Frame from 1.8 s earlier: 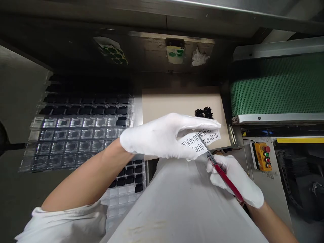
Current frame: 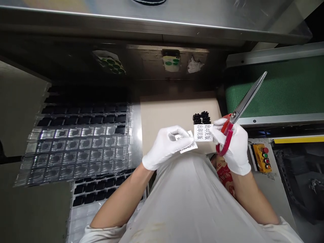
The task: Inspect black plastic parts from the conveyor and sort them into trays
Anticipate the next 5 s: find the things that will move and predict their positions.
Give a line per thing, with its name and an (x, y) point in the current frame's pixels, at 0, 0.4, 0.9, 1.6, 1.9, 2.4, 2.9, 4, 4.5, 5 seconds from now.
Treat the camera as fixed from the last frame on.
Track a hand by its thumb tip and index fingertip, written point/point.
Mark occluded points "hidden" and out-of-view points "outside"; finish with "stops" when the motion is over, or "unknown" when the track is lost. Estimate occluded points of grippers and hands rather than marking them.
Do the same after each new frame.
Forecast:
red-handled scissors: (232, 120) (261, 89) outside outside (205, 139) (217, 139) (222, 101) (232, 163) (228, 159) (226, 157)
white printed label sheet: (185, 142) (177, 131) (155, 122) (149, 92) (179, 93) (192, 109) (190, 129) (193, 131) (194, 134) (195, 134)
small white label piece: (204, 133) (218, 105) outside outside outside outside outside outside hidden hidden
left hand: (194, 140)/(189, 143) (185, 127)/(180, 114) (159, 117)/(154, 107) (152, 85)/(146, 78) (175, 83)/(172, 87) (188, 104)/(184, 89) (191, 134)/(199, 118) (196, 135)/(203, 125) (196, 135)/(206, 130) (196, 135)/(205, 131)
right hand: (207, 130)/(214, 124) (224, 101)/(233, 94) outside (210, 13)/(217, 30) (194, 138)/(201, 142) (205, 141)/(208, 144) (194, 122)/(200, 116) (223, 177)/(234, 175) (217, 174)/(234, 171) (214, 170)/(231, 169)

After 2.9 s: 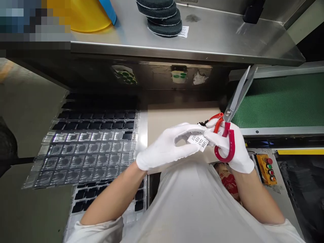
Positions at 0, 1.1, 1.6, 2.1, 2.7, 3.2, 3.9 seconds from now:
red-handled scissors: (227, 117) (235, 173) (231, 169) stops
white printed label sheet: (198, 140) (201, 143) (203, 145) stops
left hand: (199, 145)/(206, 131) (204, 146)/(210, 138) (204, 146)/(213, 142) (204, 146)/(212, 142) (206, 147)/(212, 143) stops
right hand: (202, 135)/(207, 128) (226, 187)/(237, 185) (221, 183)/(237, 181) (219, 179)/(234, 179) (220, 183)/(229, 179) stops

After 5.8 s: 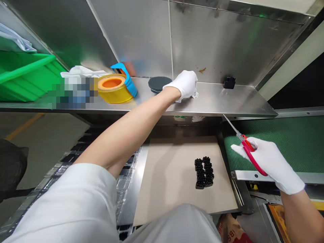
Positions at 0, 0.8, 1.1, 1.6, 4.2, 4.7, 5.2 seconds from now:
red-handled scissors: (244, 140) (216, 73) (196, 75) (179, 84) hidden hidden hidden
white printed label sheet: (195, 95) (201, 86) (189, 90) (179, 98) hidden hidden hidden
left hand: (191, 91)/(194, 94) (198, 85)/(200, 82) (177, 94)/(177, 66) (171, 96)/(164, 82) unknown
right hand: (234, 143)/(251, 151) (199, 84)/(208, 85) (191, 90)/(195, 85) (179, 97)/(183, 93) unknown

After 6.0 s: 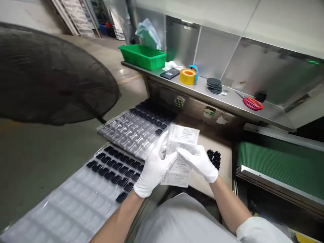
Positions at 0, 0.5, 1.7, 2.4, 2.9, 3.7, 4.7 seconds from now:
printed paper form: (180, 155) (193, 103) (210, 97) (212, 91) (212, 91) hidden hidden
left hand: (180, 153)/(170, 133) (199, 92)/(199, 91) (206, 88)/(208, 89) (212, 99)/(212, 93) (198, 123)/(200, 116) outside outside
right hand: (177, 153)/(173, 148) (240, 106)/(239, 104) (217, 89)/(220, 81) (232, 80)/(232, 77) (210, 179)/(204, 183) unknown

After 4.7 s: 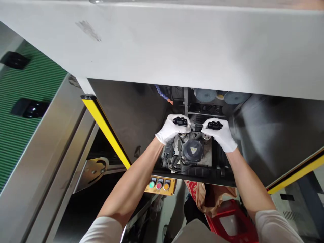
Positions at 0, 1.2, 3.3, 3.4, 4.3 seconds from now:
black plastic part: (180, 122) (159, 178) outside stops
black plastic part: (215, 126) hidden outside stops
black plastic part: hidden hidden outside outside (175, 117)
black plastic part: hidden hidden outside outside (209, 124)
left hand: (193, 133)/(189, 127) (167, 201)/(172, 183) outside outside (191, 118)/(185, 120)

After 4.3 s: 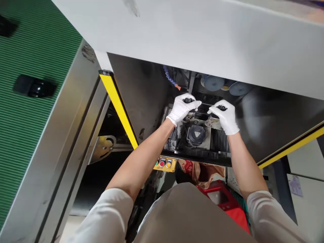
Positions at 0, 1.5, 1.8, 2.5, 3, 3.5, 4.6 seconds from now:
black plastic part: (221, 108) (216, 109) (216, 115) hidden hidden hidden hidden
left hand: (202, 103)/(195, 105) (195, 99)/(194, 104) (135, 230)/(142, 227) outside outside outside unknown
right hand: (209, 109)/(212, 110) (222, 100)/(215, 106) (184, 164)/(184, 154) unknown

